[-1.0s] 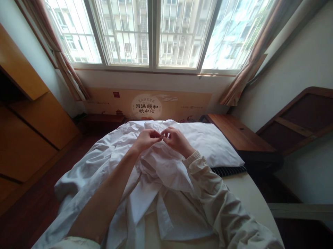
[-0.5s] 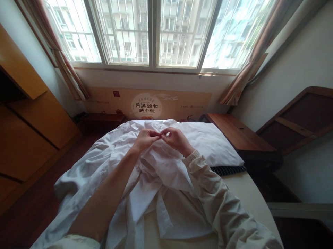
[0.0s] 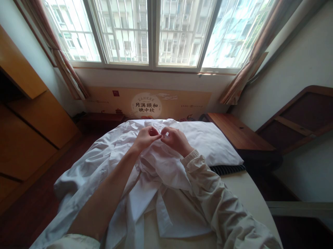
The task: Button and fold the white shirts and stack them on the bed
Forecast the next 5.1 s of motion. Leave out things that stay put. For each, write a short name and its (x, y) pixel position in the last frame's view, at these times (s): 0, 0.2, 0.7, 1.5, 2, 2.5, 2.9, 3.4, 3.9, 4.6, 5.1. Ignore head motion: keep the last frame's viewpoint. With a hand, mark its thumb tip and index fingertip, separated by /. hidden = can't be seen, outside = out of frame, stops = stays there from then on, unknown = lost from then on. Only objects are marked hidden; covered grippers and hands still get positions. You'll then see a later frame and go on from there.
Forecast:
left hand: (163, 136)/(158, 135) (164, 136)/(159, 135) (163, 136)/(159, 135) (163, 134)/(159, 134) (162, 134)/(159, 134) (162, 133)/(159, 132) (163, 133)/(159, 132) (163, 133)/(159, 131) (164, 134)/(160, 132) (154, 128)/(153, 128) (144, 143)/(141, 144)
right hand: (162, 137)/(162, 136) (162, 136)/(161, 136) (161, 135)/(161, 135) (161, 136)/(162, 138) (161, 136)/(162, 138) (161, 135)/(163, 137) (162, 136)/(163, 135) (162, 136)/(162, 136) (163, 134)/(163, 136) (167, 137)/(168, 137) (172, 145)/(175, 146)

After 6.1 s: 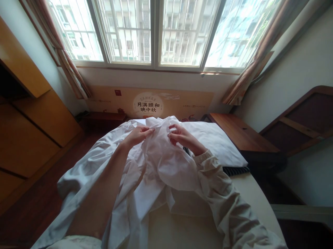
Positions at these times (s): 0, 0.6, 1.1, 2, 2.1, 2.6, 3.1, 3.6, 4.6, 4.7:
left hand: (156, 130)/(155, 136) (162, 139)/(161, 141) (163, 139)/(157, 143) (163, 140)/(155, 143) (163, 141)/(154, 143) (161, 141)/(159, 143) (161, 142)/(161, 141) (162, 141)/(159, 143) stops
right hand: (167, 135)/(168, 130) (162, 136)/(164, 134) (163, 140)/(164, 134) (162, 139)/(164, 140) (162, 139)/(162, 140) (162, 140)/(160, 140) (163, 139)/(162, 140) (164, 136)/(164, 137) stops

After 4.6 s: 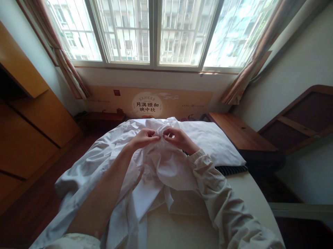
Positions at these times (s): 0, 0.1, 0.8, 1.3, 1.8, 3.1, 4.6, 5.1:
left hand: (162, 139)/(157, 142) (162, 139)/(157, 142) (162, 138)/(151, 141) (162, 137)/(154, 142) (163, 135)/(157, 141) (164, 134)/(164, 134) (148, 145)/(145, 148) (155, 138)/(148, 141)
right hand: (164, 137)/(163, 137) (163, 137)/(163, 137) (164, 136)/(160, 137) (161, 137)/(162, 137) (161, 138)/(161, 138) (162, 135)/(164, 136) (172, 150)/(174, 151) (172, 132)/(174, 134)

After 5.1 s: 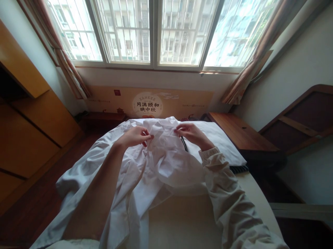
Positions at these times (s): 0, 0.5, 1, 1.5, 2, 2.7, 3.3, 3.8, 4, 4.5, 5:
left hand: (156, 138)/(149, 141) (158, 143)/(158, 138) (159, 142)/(158, 141) (161, 139)/(157, 142) (165, 146)/(161, 149) (164, 151)/(163, 148) stops
right hand: (173, 132)/(175, 134) (170, 133)/(171, 132) (159, 142)/(162, 142) (157, 140)/(159, 141) (164, 151)/(164, 150) (166, 151)/(165, 150) (166, 150)/(165, 150) (166, 152)/(164, 150) (166, 151)/(164, 150) (166, 151)/(165, 151) (167, 148)/(165, 150)

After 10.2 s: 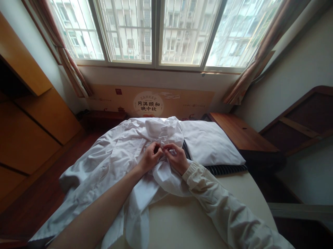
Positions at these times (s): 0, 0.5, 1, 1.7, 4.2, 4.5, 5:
white button-up shirt: (155, 167) (156, 167) (156, 167) (155, 166) (148, 159) (150, 158) (151, 162)
left hand: (161, 149)/(163, 149) (162, 149)/(163, 149) (163, 151)/(163, 150) (161, 148)/(161, 147) (132, 154)/(132, 150) (143, 144)/(142, 143) (158, 151)/(153, 152)
right hand: (164, 149)/(163, 150) (164, 148)/(164, 149) (164, 148)/(164, 150) (164, 148)/(163, 149) (166, 139)/(168, 137) (171, 142)/(174, 141) (174, 141)/(176, 143)

